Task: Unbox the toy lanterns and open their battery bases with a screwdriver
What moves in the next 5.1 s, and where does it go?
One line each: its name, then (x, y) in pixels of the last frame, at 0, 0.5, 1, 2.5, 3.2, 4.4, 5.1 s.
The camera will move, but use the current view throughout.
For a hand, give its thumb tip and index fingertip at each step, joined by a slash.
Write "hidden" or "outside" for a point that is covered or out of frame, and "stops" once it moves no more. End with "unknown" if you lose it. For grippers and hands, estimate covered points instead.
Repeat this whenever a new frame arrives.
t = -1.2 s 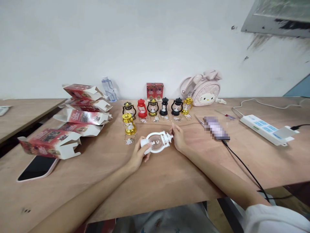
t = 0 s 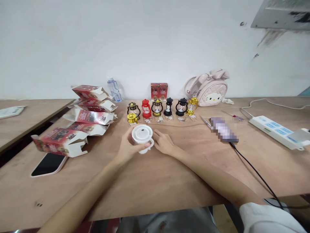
small white battery cover: hidden (150, 140) (154, 134) hidden hidden hidden hidden
left hand: (151, 144)/(147, 130) (148, 143)/(148, 135) (144, 139)/(145, 131) (145, 138)/(144, 131) (145, 138)/(145, 131) (143, 135)/(139, 128) (146, 139)/(145, 131)
right hand: (150, 139)/(150, 139) (151, 141)/(152, 141) (157, 132)/(157, 136) (150, 141)/(147, 140) (151, 141)/(149, 143) (152, 136)/(151, 138) (151, 139)/(149, 139)

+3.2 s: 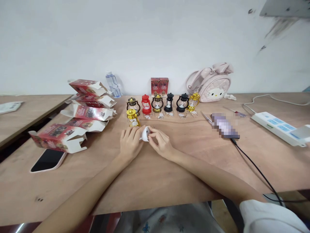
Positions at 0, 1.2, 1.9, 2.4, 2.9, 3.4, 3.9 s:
left hand: (145, 134)/(144, 127) (143, 131)/(139, 124) (146, 135)/(145, 127) stops

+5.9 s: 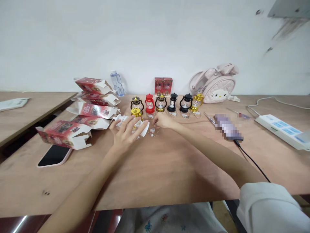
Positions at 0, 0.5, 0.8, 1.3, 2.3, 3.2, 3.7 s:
white toy lantern: (133, 125) (140, 106) (150, 104) (150, 111) (152, 116) stops
red printed lantern box: (159, 86) (159, 86) (159, 86) (159, 86) (159, 86) (175, 83) (165, 135)
left hand: (139, 127)/(147, 123) (140, 106)/(148, 106) (157, 105)/(160, 108) (157, 117)/(156, 121) (179, 161)/(185, 156) (172, 143)/(171, 136) (163, 139)/(157, 131)
right hand: (156, 126)/(152, 127) (156, 129)/(150, 131) (157, 129)/(150, 130) (170, 124)/(165, 125) (167, 82)/(165, 75) (181, 88)/(187, 76) (183, 131)/(176, 125)

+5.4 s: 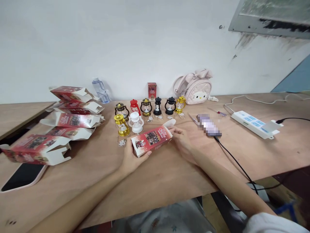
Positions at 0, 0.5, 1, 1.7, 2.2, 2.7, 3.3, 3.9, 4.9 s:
white toy lantern: hidden (174, 122) (153, 124) stops
red printed lantern box: (152, 140) hidden hidden (120, 143) (131, 143) (120, 138) (119, 138) (122, 148) (47, 134)
right hand: (169, 133)/(169, 135) (185, 111)/(185, 113) (155, 114)/(154, 114) (146, 155)/(149, 138) (151, 159)/(158, 148) (151, 151)/(147, 149) (154, 145)/(158, 151) (160, 145)/(148, 142) (155, 145)/(151, 142)

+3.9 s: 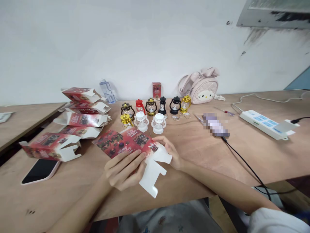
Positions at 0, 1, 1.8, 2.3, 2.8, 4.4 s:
white toy lantern: (158, 124) (158, 124) (159, 132) (157, 141) (154, 137) (155, 144)
red printed lantern box: (130, 146) (62, 132) (58, 127) stops
thin wire lantern handle: hidden hidden hidden (162, 150) (168, 129) hidden
left hand: (142, 163)/(142, 167) (64, 130)/(76, 120) (156, 146)/(149, 137) (163, 149)/(157, 140) (152, 142)/(146, 138) (146, 139)/(146, 143)
right hand: (166, 144)/(154, 141) (161, 144)/(157, 141) (166, 132)/(165, 133) (160, 147)/(162, 144) (173, 126)/(171, 134) (166, 134)/(168, 137)

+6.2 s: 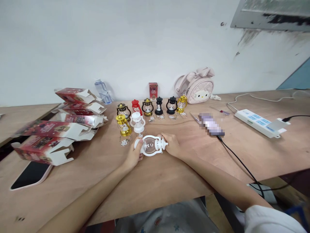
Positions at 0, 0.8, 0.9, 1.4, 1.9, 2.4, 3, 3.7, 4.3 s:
white toy lantern: (151, 145) (148, 142) (150, 144) (149, 147) (143, 140) (128, 142) (131, 144) (138, 146) (133, 142)
thin wire lantern handle: hidden (164, 140) (164, 141) (164, 143) (164, 145) (171, 142) (163, 138) (153, 132) (153, 132)
small white battery cover: hidden hidden hidden hidden hidden (127, 144) (132, 146) (142, 148) (153, 135)
left hand: (145, 139)/(144, 142) (140, 138)/(140, 142) (142, 138)/(143, 141) (142, 139)/(143, 142) (136, 137)/(135, 139) (139, 143)/(122, 134) (138, 145)/(132, 136) (142, 147)/(143, 141) (136, 142)/(137, 137)
right hand: (160, 138)/(160, 142) (164, 131)/(168, 140) (162, 133)/(165, 142) (159, 136)/(162, 145) (164, 133)/(167, 144) (164, 137)/(166, 137) (158, 125)/(159, 126) (147, 146)/(147, 147) (154, 136)/(155, 139)

